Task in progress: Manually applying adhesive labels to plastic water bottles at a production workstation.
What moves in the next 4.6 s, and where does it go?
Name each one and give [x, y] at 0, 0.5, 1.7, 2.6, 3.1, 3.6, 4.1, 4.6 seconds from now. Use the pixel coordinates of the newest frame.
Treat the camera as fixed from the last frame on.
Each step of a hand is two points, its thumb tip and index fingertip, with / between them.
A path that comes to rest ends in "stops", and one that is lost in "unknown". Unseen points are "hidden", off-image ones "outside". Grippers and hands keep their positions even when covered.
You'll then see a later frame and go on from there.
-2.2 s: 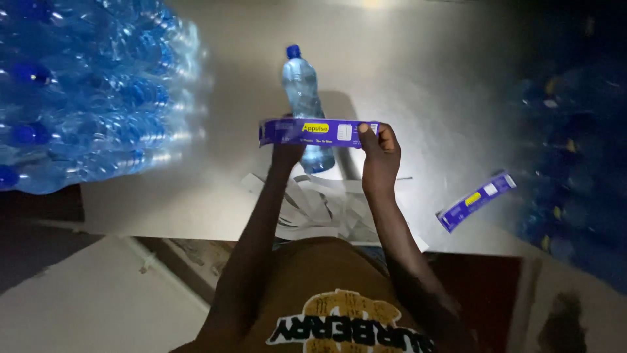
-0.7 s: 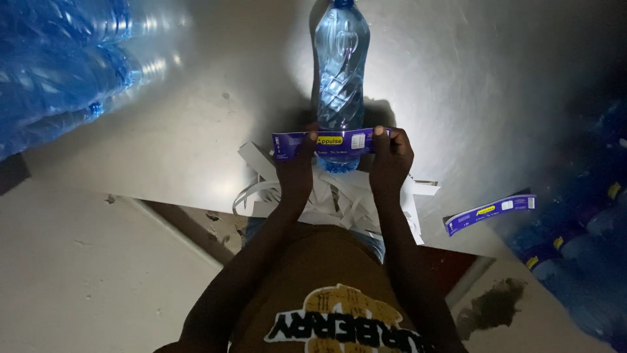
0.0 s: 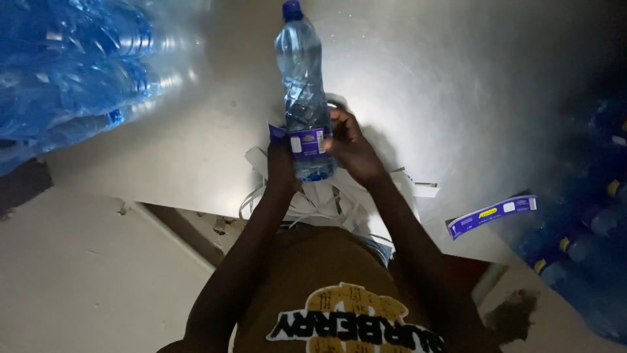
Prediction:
clear water bottle with blue cap: [304, 93] [314, 108] [475, 284] outside hidden hidden hidden hidden
purple adhesive label: [305, 142] [299, 152] [410, 306] [581, 151] hidden hidden hidden hidden
purple adhesive label: [492, 213] [492, 213] [492, 213] [492, 213] [482, 205] [487, 228] [434, 281] [438, 322]
left hand: [293, 122]/[292, 120] [301, 145]/[288, 149] [399, 282]/[411, 242] [313, 182]/[320, 180] [318, 184]/[324, 180] [320, 194]/[326, 191] [433, 237]/[445, 221] [429, 271]/[430, 263]
right hand: [317, 143]/[324, 114] [306, 94]/[306, 89] [521, 307]/[491, 251] [616, 152]/outside [493, 194]/[511, 204] [508, 212]/[507, 214] [427, 229]/[426, 228] [451, 274]/[450, 269]

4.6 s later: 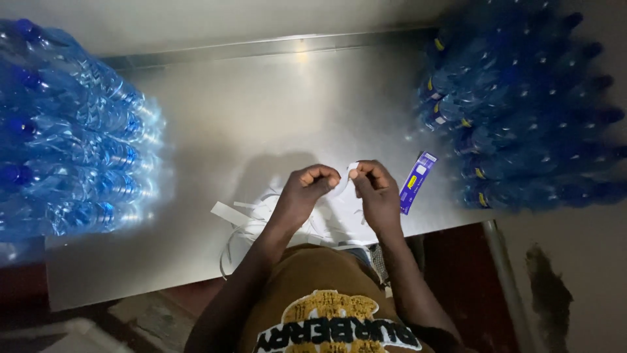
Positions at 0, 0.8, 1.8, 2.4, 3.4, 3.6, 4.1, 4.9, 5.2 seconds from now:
clear water bottle with blue cap: hidden hidden hidden hidden [57, 212] [57, 212] [203, 141] [264, 128] [264, 128]
purple adhesive label: [345, 184] [207, 144] [328, 165] [393, 148] [284, 152] [281, 167] [292, 160] [265, 160] [268, 158]
white label backing strip: [353, 180] [324, 213] hidden hidden hidden hidden hidden hidden hidden
left hand: [338, 176]/[340, 176] [180, 130]/[180, 136] [244, 158]/[243, 162] [310, 213]/[307, 196] [118, 188]/[79, 207] [109, 183]/[83, 207] [228, 145]/[203, 154] [258, 157]/[255, 163] [263, 156]/[258, 156]
right hand: [353, 171]/[353, 171] [330, 208]/[331, 192] [373, 159]/[372, 159] [387, 172]/[384, 158] [336, 154]/[338, 153] [329, 159]/[330, 157] [331, 147]/[331, 148] [298, 148]/[298, 155] [301, 147]/[303, 156]

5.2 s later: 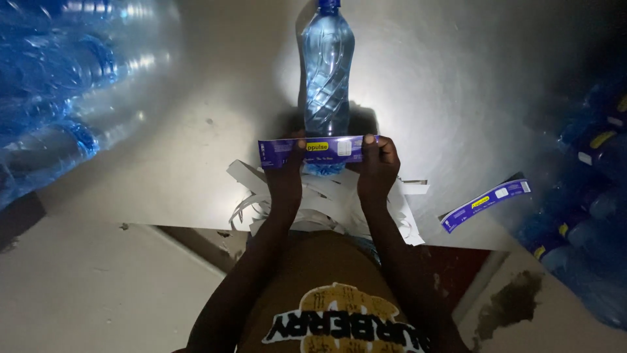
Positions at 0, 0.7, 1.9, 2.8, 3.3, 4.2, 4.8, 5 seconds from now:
clear water bottle with blue cap: [327, 86] [327, 86] [303, 93] [370, 149] [423, 235] [619, 239] [625, 218] [625, 218]
purple adhesive label: [318, 149] [320, 146] [301, 142] [326, 206] [363, 278] [579, 221] [562, 193] [558, 185]
left hand: [312, 140]/[304, 134] [313, 137]/[301, 133] [289, 135]/[296, 135] [335, 204]/[311, 170] [359, 256]/[365, 224] [304, 201]/[312, 193] [304, 196]/[309, 186] [305, 198]/[310, 188]
right hand: [370, 135]/[366, 144] [372, 132]/[370, 141] [316, 125]/[311, 96] [429, 129]/[366, 88] [494, 233]/[428, 182] [607, 221]/outside [598, 181]/outside [547, 187]/[572, 207]

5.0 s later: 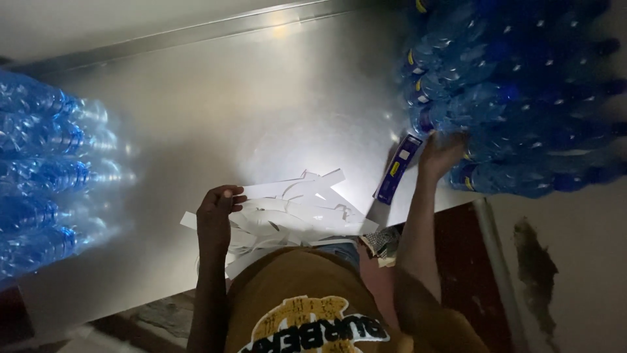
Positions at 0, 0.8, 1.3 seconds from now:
purple adhesive label: [398, 169] [402, 176] [348, 215]
left hand: [228, 189]/[235, 187] [231, 194]/[238, 191] [331, 183]/[335, 171]
right hand: [429, 129]/[454, 132] [420, 155]/[417, 155] [350, 182]/[336, 176]

